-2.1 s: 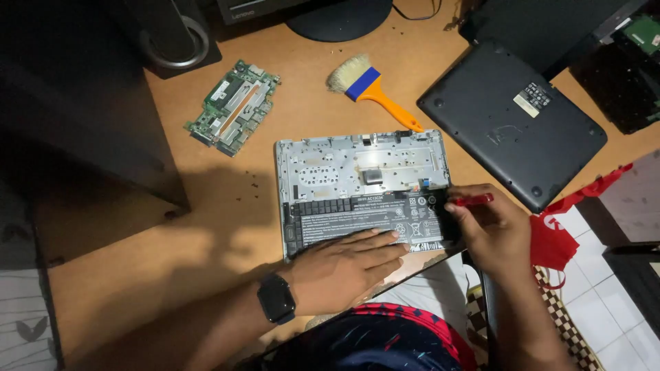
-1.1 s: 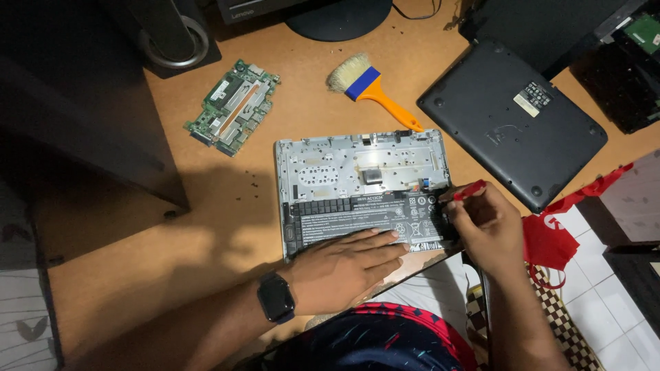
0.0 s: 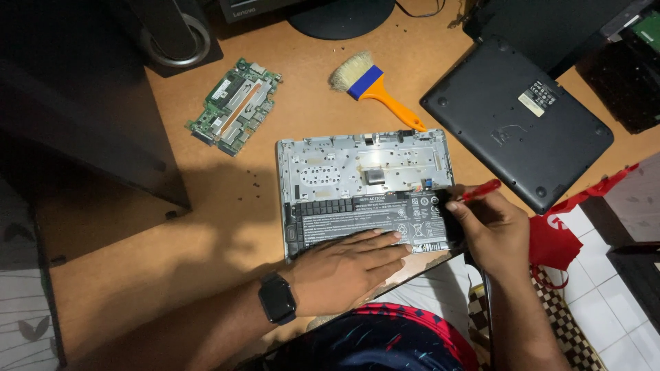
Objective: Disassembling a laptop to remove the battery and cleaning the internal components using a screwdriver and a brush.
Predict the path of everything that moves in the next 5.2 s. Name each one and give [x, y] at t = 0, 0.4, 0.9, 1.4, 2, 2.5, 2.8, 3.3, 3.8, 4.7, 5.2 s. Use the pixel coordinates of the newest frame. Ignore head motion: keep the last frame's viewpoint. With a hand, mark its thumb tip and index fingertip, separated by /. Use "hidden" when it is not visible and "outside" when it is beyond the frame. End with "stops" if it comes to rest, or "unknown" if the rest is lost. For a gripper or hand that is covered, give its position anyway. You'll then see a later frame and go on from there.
red-handled screwdriver: [475, 193] [475, 191] [477, 190] [483, 189] [493, 184] [422, 222] [501, 193] [511, 182] [518, 187] [520, 189] [533, 229]
left hand: [378, 282]/[403, 263] [378, 281]/[403, 263] [379, 283]/[402, 264] [378, 283]/[403, 264] [388, 262]/[406, 247] [385, 245]/[385, 251] [380, 251]/[389, 250] [316, 211]/[358, 190] [221, 227]/[240, 237] [163, 243]/[210, 200] [374, 308]/[377, 299]
right hand: [448, 206]/[452, 191] [457, 206]/[468, 199] [458, 204]/[473, 200] [460, 204]/[474, 200] [461, 203]/[476, 196] [396, 241]/[401, 223] [468, 203]/[481, 190] [486, 189]/[497, 182] [491, 193]/[504, 187] [495, 193]/[509, 189] [540, 228]/[512, 217]

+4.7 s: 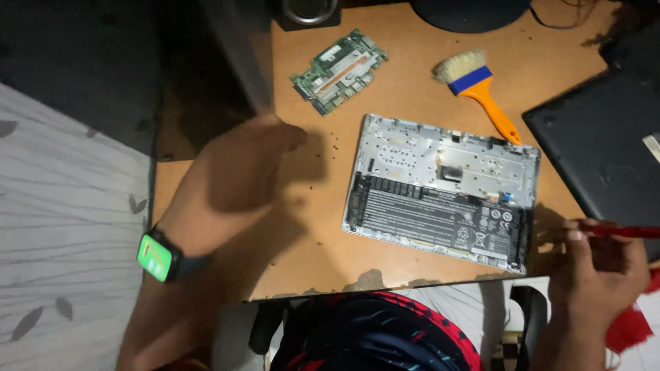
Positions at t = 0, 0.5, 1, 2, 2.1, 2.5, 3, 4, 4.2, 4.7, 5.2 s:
red-handled screwdriver: [608, 232] [615, 272] [569, 255] [384, 162] [384, 161] [386, 162] [374, 166] hidden hidden [370, 160] [365, 158]
left hand: [257, 164]/[303, 140] [412, 291]/[417, 285] [418, 295]/[455, 274] [415, 293]/[449, 261] [417, 292]/[449, 261] [418, 293]/[449, 261] [417, 292]/[448, 260] [387, 288]/[367, 288] [345, 167]/[340, 181] [368, 165]/[351, 163] [368, 175]/[366, 167]
right hand: [576, 228]/[594, 229] [625, 274]/[592, 254] [557, 249]/[583, 240] [378, 171]/[383, 162] [379, 169]/[385, 158] [376, 171]/[382, 160] [363, 181]/[386, 167] [374, 173]/[367, 169] [360, 154]/[343, 146] [361, 165]/[364, 159] [375, 156]/[366, 152]

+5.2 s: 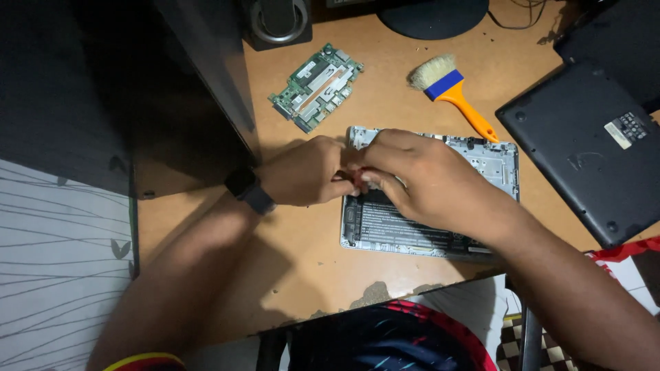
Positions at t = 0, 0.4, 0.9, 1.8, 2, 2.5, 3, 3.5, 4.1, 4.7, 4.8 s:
red-handled screwdriver: [359, 177] [364, 179] [364, 173] [371, 169] [371, 170] [403, 164] [443, 174] [441, 185] [454, 195] stops
left hand: [360, 190]/[357, 182] [357, 187]/[351, 181] [362, 188]/[349, 176] [354, 191]/[345, 179] [355, 191]/[348, 182] [353, 189]/[346, 195] [346, 185]/[340, 194] [348, 185]/[341, 189] [353, 175]/[352, 187] [353, 187]/[343, 191] [353, 187]/[345, 191]
right hand: [369, 174]/[359, 171] [378, 164]/[360, 172] [371, 183]/[355, 168] [369, 176]/[365, 165] [370, 177]/[369, 168] [401, 170]/[402, 155] [450, 175]/[454, 163] [449, 187]/[447, 174] [459, 195]/[459, 183] [462, 199]/[462, 188] [461, 200]/[460, 189]

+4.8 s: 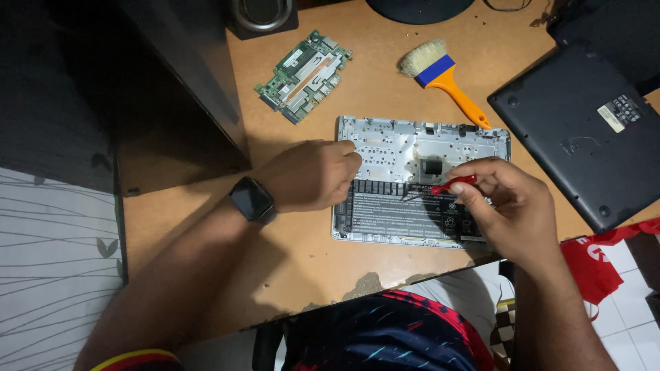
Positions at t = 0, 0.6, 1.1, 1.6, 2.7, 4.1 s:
red-handled screwdriver: [445, 187] [451, 189] [451, 195] [392, 218] [374, 225] hidden
left hand: [343, 178]/[335, 183] [295, 185]/[293, 192] [299, 162]/[310, 169] [352, 206]/[361, 190] [349, 184]/[358, 193] [337, 213]/[329, 212]
right hand: [452, 188]/[451, 177] [459, 190]/[458, 179] [461, 195]/[462, 185] [399, 230]/[396, 210] [380, 234]/[373, 218] [369, 238]/[336, 231]

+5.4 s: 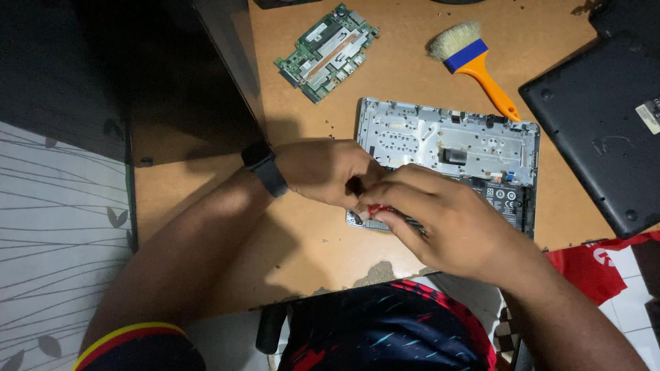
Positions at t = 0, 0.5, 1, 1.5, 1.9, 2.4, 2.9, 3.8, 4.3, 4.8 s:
red-handled screwdriver: [375, 209] [382, 202] [393, 179] [448, 180] [601, 189] [601, 231] [580, 210] [586, 246] [579, 242] [589, 199]
left hand: [366, 214]/[370, 212] [370, 215]/[356, 198] [335, 185]/[334, 196] [318, 166]/[320, 179] [336, 147]/[341, 167] [429, 286]/[458, 240] [429, 287]/[456, 243] [435, 233]/[440, 182] [434, 232]/[444, 183] [441, 230]/[441, 186]
right hand: [376, 218]/[364, 204] [378, 212]/[379, 201] [390, 191]/[396, 173] [448, 185]/[455, 169] [611, 190]/[599, 198] [624, 232]/[623, 227] [597, 209]/[594, 204] [614, 243]/[603, 237] [613, 239]/[603, 233] [614, 199]/[608, 196]

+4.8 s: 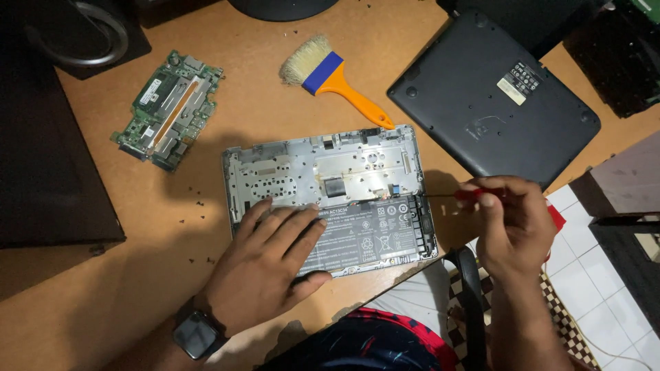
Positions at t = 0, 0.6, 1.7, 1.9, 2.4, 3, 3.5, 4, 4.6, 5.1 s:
red-handled screwdriver: [469, 195] [465, 194] [433, 196] [431, 192] [441, 187] [429, 197] [431, 191] [428, 189] [447, 189] [441, 188]
left hand: [331, 276]/[322, 225] [330, 278]/[322, 223] [361, 358]/[366, 339] [357, 346]/[374, 325] [340, 358]/[370, 332] [347, 363]/[362, 341] [347, 359]/[362, 343] [345, 366]/[366, 341] stops
right hand: [489, 192]/[485, 188] [478, 191]/[478, 188] [442, 206]/[448, 198] [435, 187]/[455, 186] [443, 178]/[473, 185] [435, 203]/[433, 190] [451, 205]/[433, 196] [426, 197]/[428, 180] [426, 199]/[440, 170] [424, 198]/[429, 197]

